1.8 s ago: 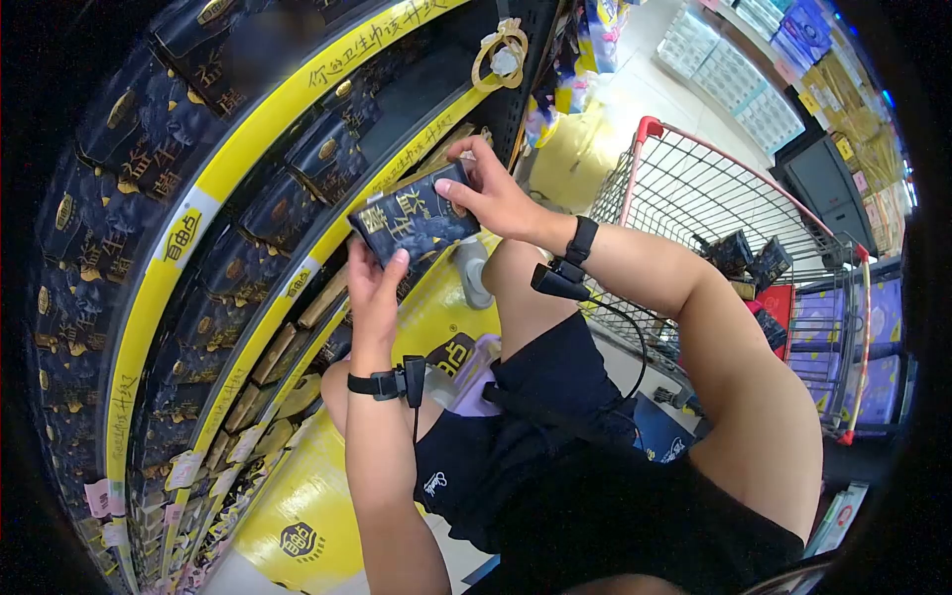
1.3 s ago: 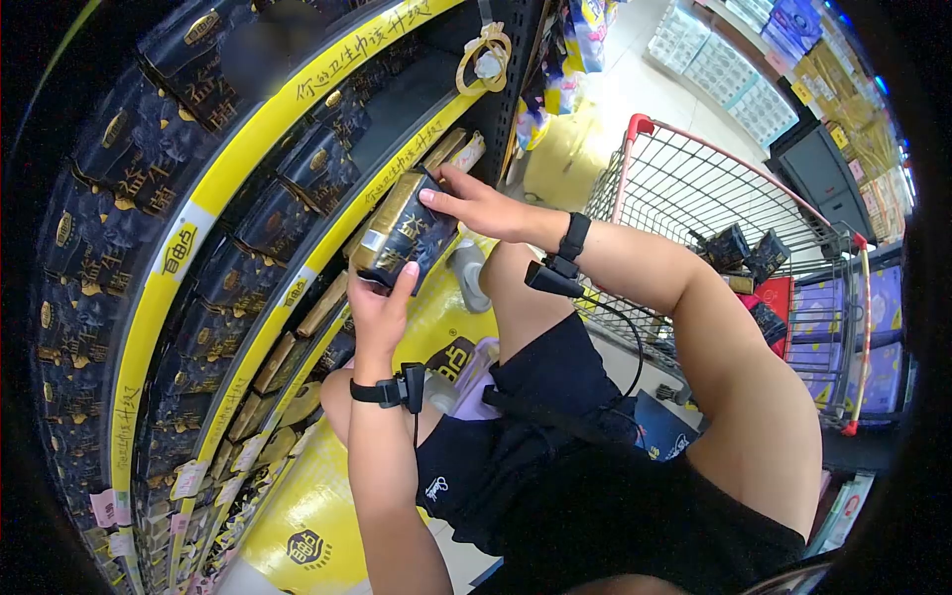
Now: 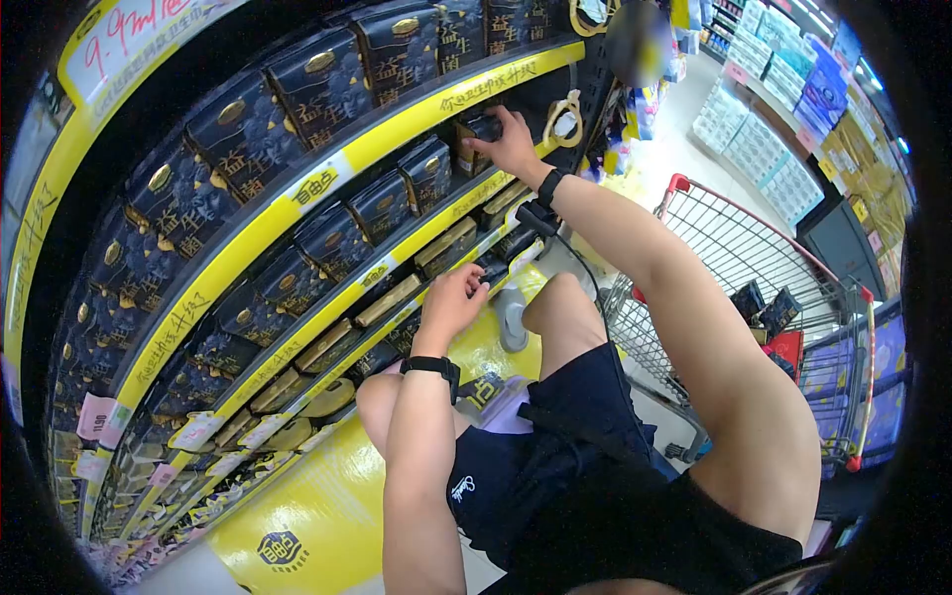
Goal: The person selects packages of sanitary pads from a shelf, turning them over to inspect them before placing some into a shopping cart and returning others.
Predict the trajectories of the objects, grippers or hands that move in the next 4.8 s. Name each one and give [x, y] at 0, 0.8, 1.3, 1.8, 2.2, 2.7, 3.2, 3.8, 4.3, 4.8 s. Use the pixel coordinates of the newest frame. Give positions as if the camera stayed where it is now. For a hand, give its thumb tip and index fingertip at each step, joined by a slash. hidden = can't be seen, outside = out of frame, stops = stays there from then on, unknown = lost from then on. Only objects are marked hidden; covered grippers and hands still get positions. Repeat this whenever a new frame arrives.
navy and gold sanitary pad pack: hidden hidden [712, 320] [712, 320] [711, 323] [708, 269] [597, 241] [469, 269] [479, 247] [498, 236]
left hand: [486, 287]/[481, 275] [495, 285]/[488, 272] [516, 310]/[513, 290] [529, 322]/[526, 302] [520, 326]/[517, 304] [524, 336]/[517, 312] [544, 308]/[537, 273] [461, 276]/[464, 269] [447, 255]/[449, 248] [490, 265]/[460, 241]
right hand: [465, 140]/[493, 108] [504, 201]/[505, 171] [702, 243]/[700, 250] [695, 331]/[702, 296] [700, 344]/[704, 310] [721, 275]/[722, 274] [626, 232]/[598, 200] [495, 282]/[479, 251] [491, 257]/[484, 247] [497, 237]/[497, 237]

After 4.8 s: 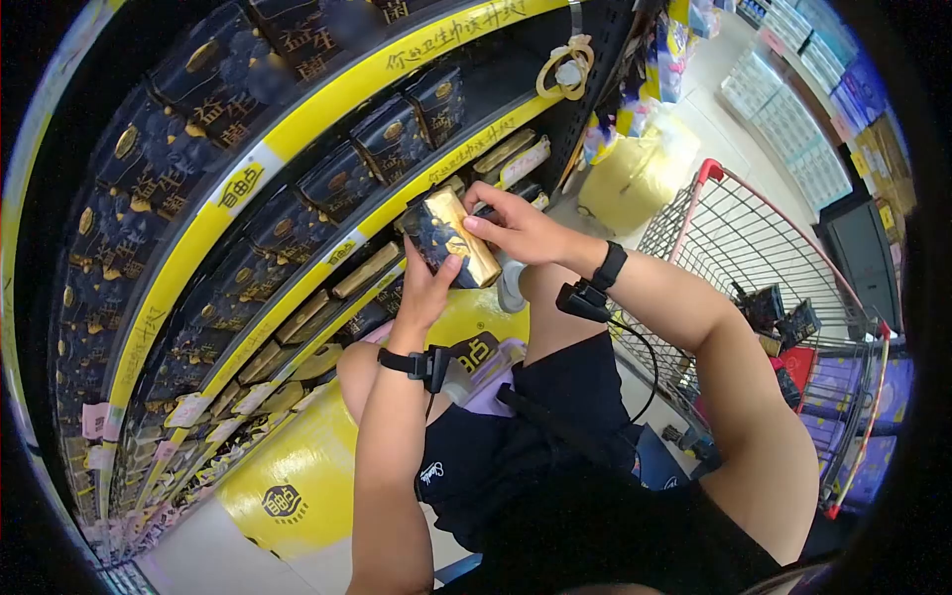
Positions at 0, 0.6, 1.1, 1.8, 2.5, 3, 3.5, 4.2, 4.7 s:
navy and gold sanitary pad pack: [451, 238] [440, 223] [455, 243] [449, 269] [504, 89] [477, 54] hidden hidden hidden
left hand: [457, 254]/[430, 218] [445, 244]/[401, 217] [459, 270]/[420, 219] [465, 269]/[425, 223] [494, 304]/[488, 284] [510, 323]/[504, 297] [490, 295]/[482, 274] [486, 288]/[480, 263] [503, 299]/[497, 272]
right hand: [465, 223]/[468, 220] [465, 218]/[458, 187] [464, 226]/[456, 191] [470, 233]/[454, 195] [516, 61]/[519, 45] [489, 52]/[507, 23] [467, 66]/[469, 42] [494, 84]/[487, 47] [648, 187]/[637, 186]

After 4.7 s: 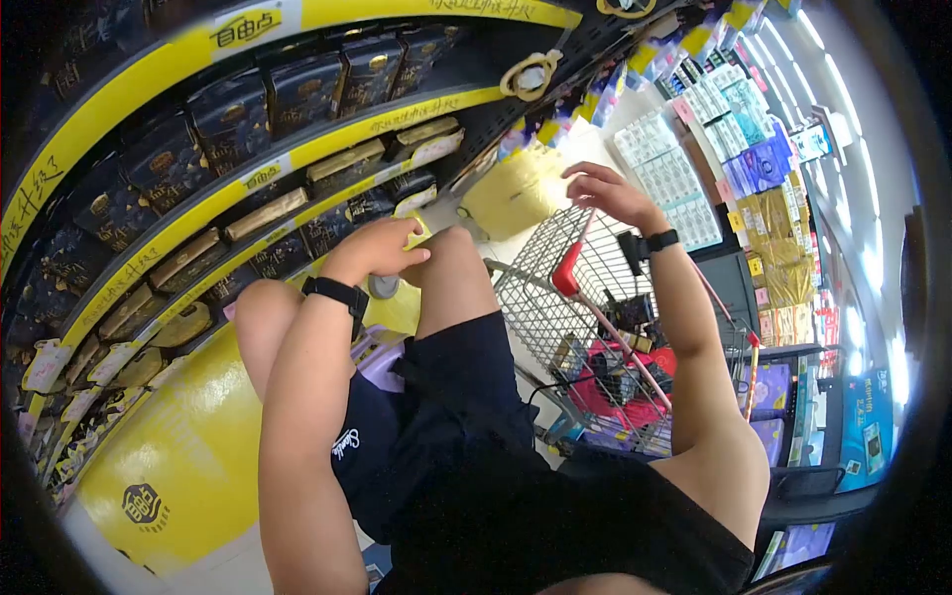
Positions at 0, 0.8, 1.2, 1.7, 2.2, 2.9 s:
navy and gold sanitary pad pack: [567, 354] [567, 354] [557, 362] [569, 360] [604, 276] [378, 154]
left hand: [425, 256]/[418, 232] [439, 264]/[428, 238] [420, 270]/[409, 245] [416, 270]/[405, 245] [416, 271]/[406, 245] [362, 171]/[348, 170]
right hand: [579, 179]/[566, 178] [582, 351]/[584, 340] [580, 351]/[582, 339] [579, 352]/[581, 338] [623, 262]/[618, 267] [440, 109]/[392, 127]

